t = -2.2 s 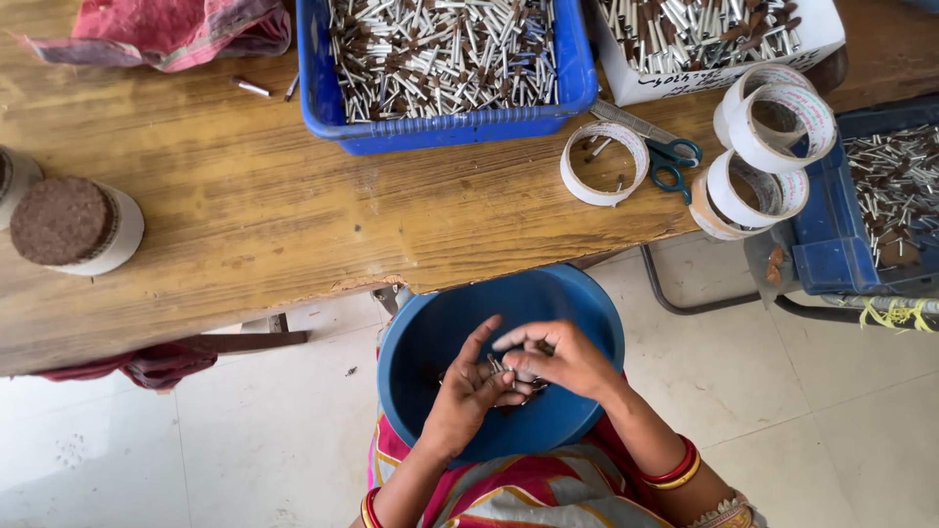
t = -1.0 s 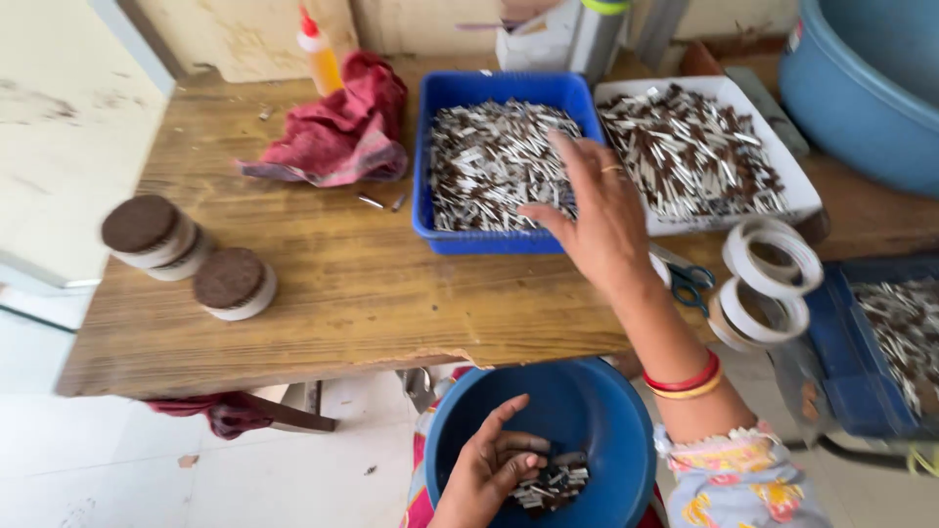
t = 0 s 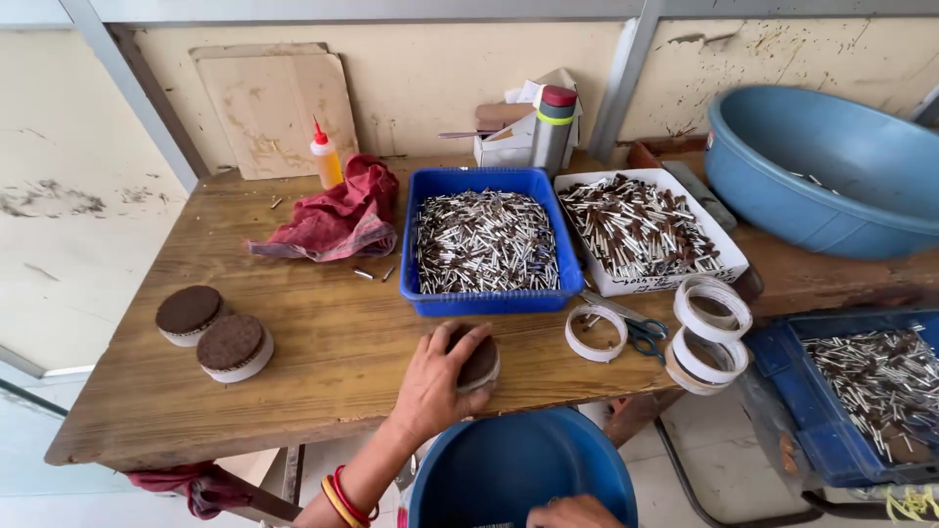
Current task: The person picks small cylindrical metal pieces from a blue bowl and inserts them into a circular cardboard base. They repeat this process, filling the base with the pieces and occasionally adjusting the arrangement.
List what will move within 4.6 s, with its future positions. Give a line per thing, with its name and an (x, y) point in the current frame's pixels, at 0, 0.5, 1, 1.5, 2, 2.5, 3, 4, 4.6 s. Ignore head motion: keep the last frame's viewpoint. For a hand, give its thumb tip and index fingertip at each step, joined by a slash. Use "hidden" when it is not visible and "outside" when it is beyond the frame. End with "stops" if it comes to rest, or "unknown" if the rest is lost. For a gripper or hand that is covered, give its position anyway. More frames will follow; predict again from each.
round taped bundle of brown-tipped metal pieces: (472, 359) (481, 373) (470, 367) (473, 361) (476, 365) (472, 364) (473, 365) (487, 346) (476, 339)
teal-handled scissors: hidden (520, 353) (512, 374) (532, 341) (523, 341) (533, 332) (554, 328) stops
left hand: (489, 389)/(485, 323) (499, 399)/(458, 312) (482, 389)/(446, 304) (492, 396)/(462, 311) (492, 397)/(462, 310) (497, 392)/(459, 310) (467, 317)/(493, 326) (476, 309)/(509, 316) (474, 310)/(507, 311)
right hand: outside/(535, 525) (535, 386)/(522, 351) (528, 387)/(514, 353) (545, 362)/(532, 338) (537, 366)/(526, 331) (531, 353)/(524, 319) (470, 382)/(463, 306) (514, 339)/(504, 302) (512, 357)/(500, 298)

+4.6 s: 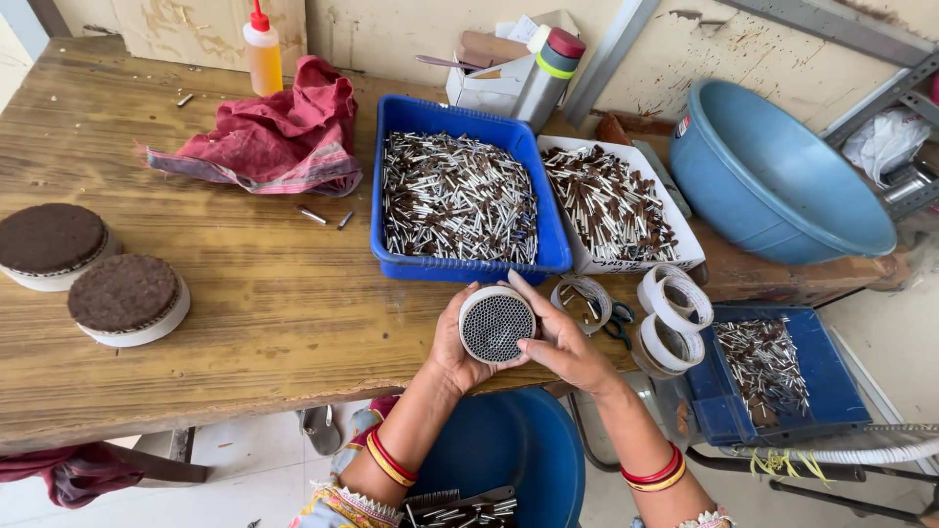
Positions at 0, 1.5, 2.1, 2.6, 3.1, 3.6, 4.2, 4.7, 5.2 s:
round taped bundle of brown-tipped metal pieces: (496, 324) (503, 344) (511, 343) (507, 338) (507, 332) (501, 330) stops
handful of brown-tipped metal pieces: hidden hidden hidden hidden hidden hidden (516, 474) (511, 516) (496, 508)
left hand: (471, 284)/(508, 290) (490, 293)/(516, 285) (508, 296)/(521, 275) (508, 298)/(514, 274) (518, 324)/(514, 276) (515, 312)/(513, 296) (527, 465)/(528, 454) (526, 508)/(513, 454) (534, 519)/(488, 436)
right hand: (521, 345)/(510, 277) (499, 364)/(500, 281) (503, 356)/(525, 279) (519, 346)/(517, 291) (502, 369)/(512, 286) (498, 366)/(522, 285) (507, 512)/(515, 419) outside/(493, 473) (553, 515)/outside

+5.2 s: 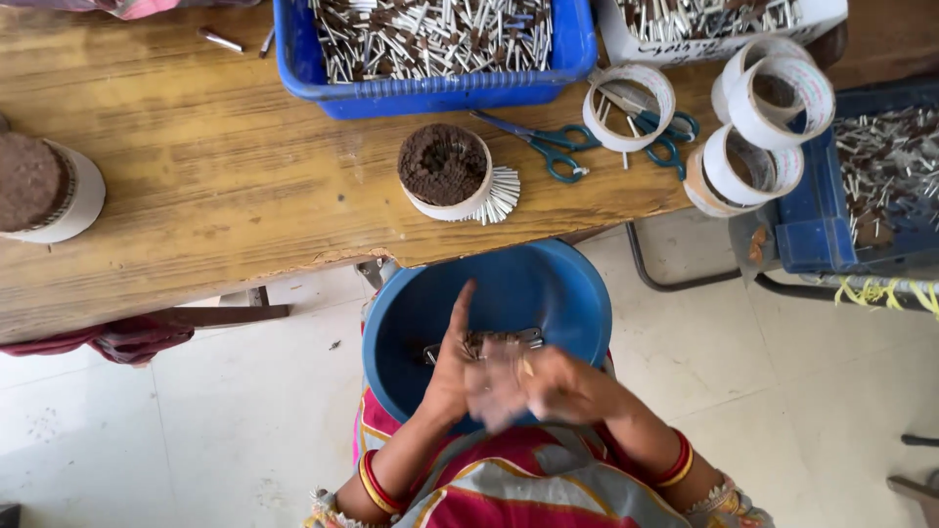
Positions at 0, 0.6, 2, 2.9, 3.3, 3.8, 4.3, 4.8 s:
handful of brown-tipped metal pieces: (481, 356) (486, 351) (465, 344) (463, 343) (462, 343) (429, 337) (394, 344) (403, 345)
left hand: (520, 366)/(475, 285) (511, 345)/(501, 312) (496, 349)/(484, 293) (495, 346)/(479, 286) (496, 349)/(483, 286) (453, 335)/(450, 302) (418, 338)/(408, 302) (427, 336)/(415, 291)
right hand: (523, 380)/(491, 390) (489, 376)/(485, 324) (513, 319)/(508, 323) (514, 310)/(506, 312) (497, 321)/(489, 327) (471, 352)/(479, 344) (470, 364)/(472, 355) (474, 233)/(482, 226)

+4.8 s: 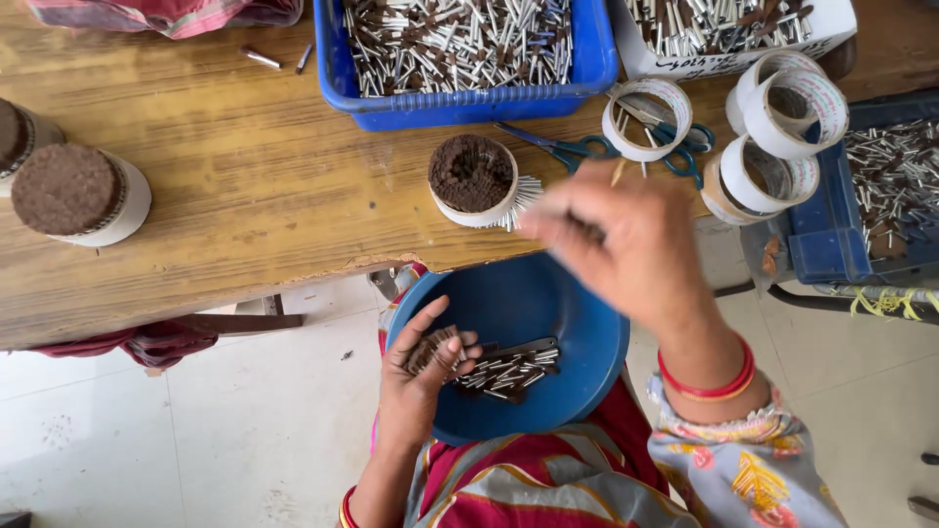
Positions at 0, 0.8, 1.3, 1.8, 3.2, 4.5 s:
handful of brown-tipped metal pieces: (433, 351) (487, 353) (485, 353) (472, 341) (462, 347) (469, 342)
left hand: (457, 342)/(444, 298) (515, 357)/(496, 297) (517, 359)/(498, 294) (498, 343)/(496, 313) (492, 348)/(472, 287) (497, 342)/(484, 294)
right hand: (517, 239)/(524, 234) (532, 322)/(526, 330) (529, 319)/(522, 330) (532, 308)/(526, 315) (529, 301)/(528, 319) (505, 331)/(501, 326)

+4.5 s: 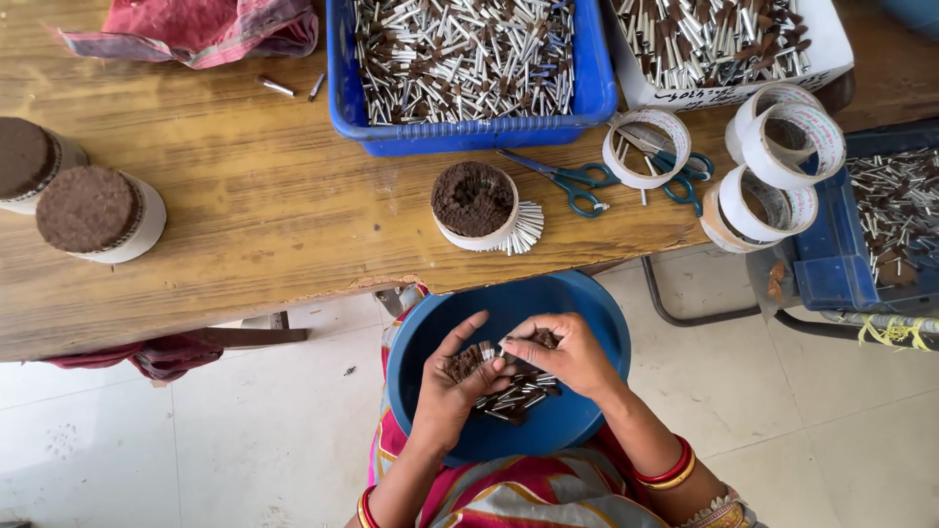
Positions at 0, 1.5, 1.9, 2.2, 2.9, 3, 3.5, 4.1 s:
handful of brown-tipped metal pieces: (469, 362) (472, 363) (472, 364) (468, 364) (450, 350) (462, 367) (469, 385) (483, 374)
left hand: (497, 362)/(485, 315) (497, 366)/(477, 305) (504, 368)/(484, 307) (501, 366)/(485, 309) (477, 344)/(474, 318) (464, 338)/(469, 321) (482, 365)/(476, 320) (510, 375)/(487, 314)
right hand: (506, 352)/(502, 346) (531, 318)/(532, 334) (510, 341)/(506, 342) (500, 342)/(494, 343) (473, 325)/(471, 316) (462, 272)/(460, 262) (463, 411)/(434, 362) (534, 329)/(528, 337)

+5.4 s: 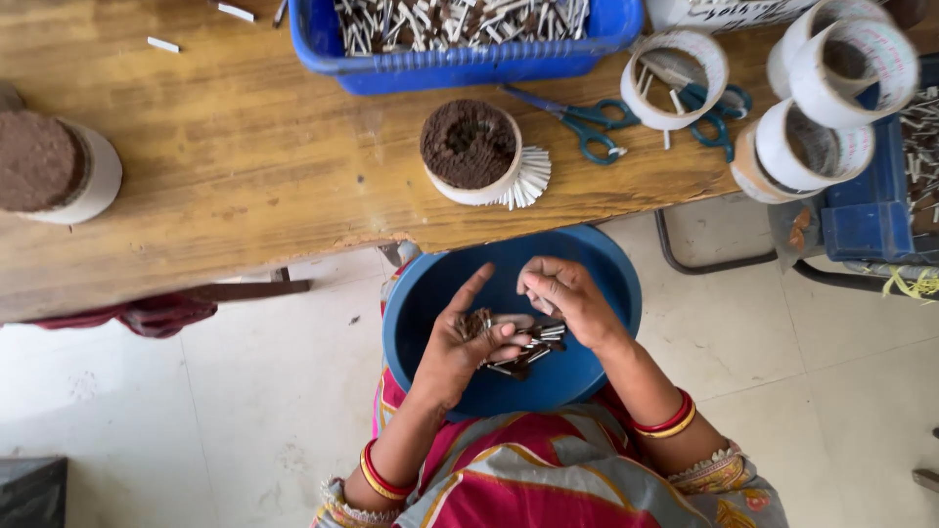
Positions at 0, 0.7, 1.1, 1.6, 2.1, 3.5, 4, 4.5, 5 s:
handful of brown-tipped metal pieces: (472, 326) (425, 319) (417, 313) (408, 311) (481, 319) (486, 321) (471, 315) (464, 307) (459, 307)
left hand: (510, 329)/(492, 267) (447, 313)/(445, 277) (435, 306)/(432, 272) (428, 305)/(417, 264) (507, 323)/(486, 258) (513, 327)/(490, 253) (485, 308)/(478, 276) (470, 292)/(473, 270) (476, 305)/(470, 265)
right hand: (520, 291)/(513, 301) (469, 356)/(475, 345) (475, 350)/(475, 341) (487, 218)/(487, 178) (536, 282)/(531, 291) (523, 296)/(519, 303) (539, 256)/(530, 277) (486, 324)/(488, 299) (496, 223)/(489, 204)

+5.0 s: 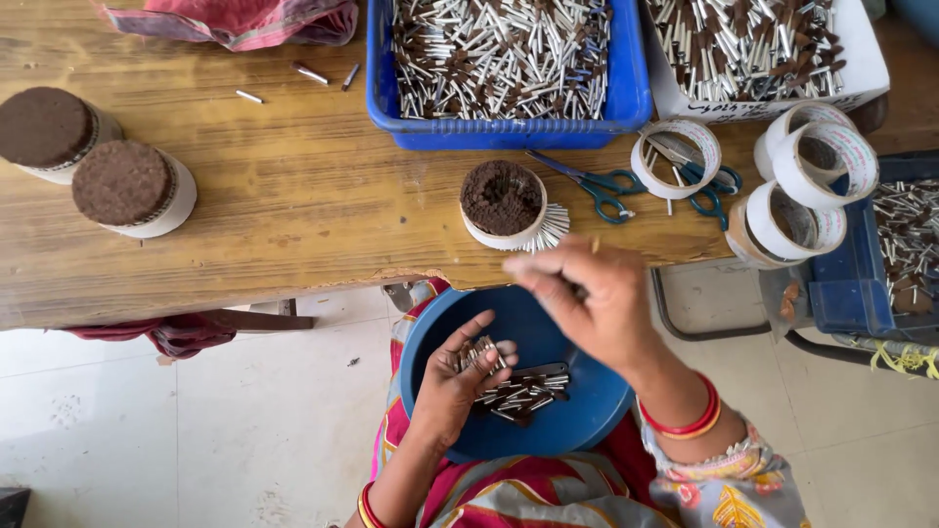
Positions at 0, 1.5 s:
right hand: (523, 276)/(519, 260) (541, 321)/(538, 336)

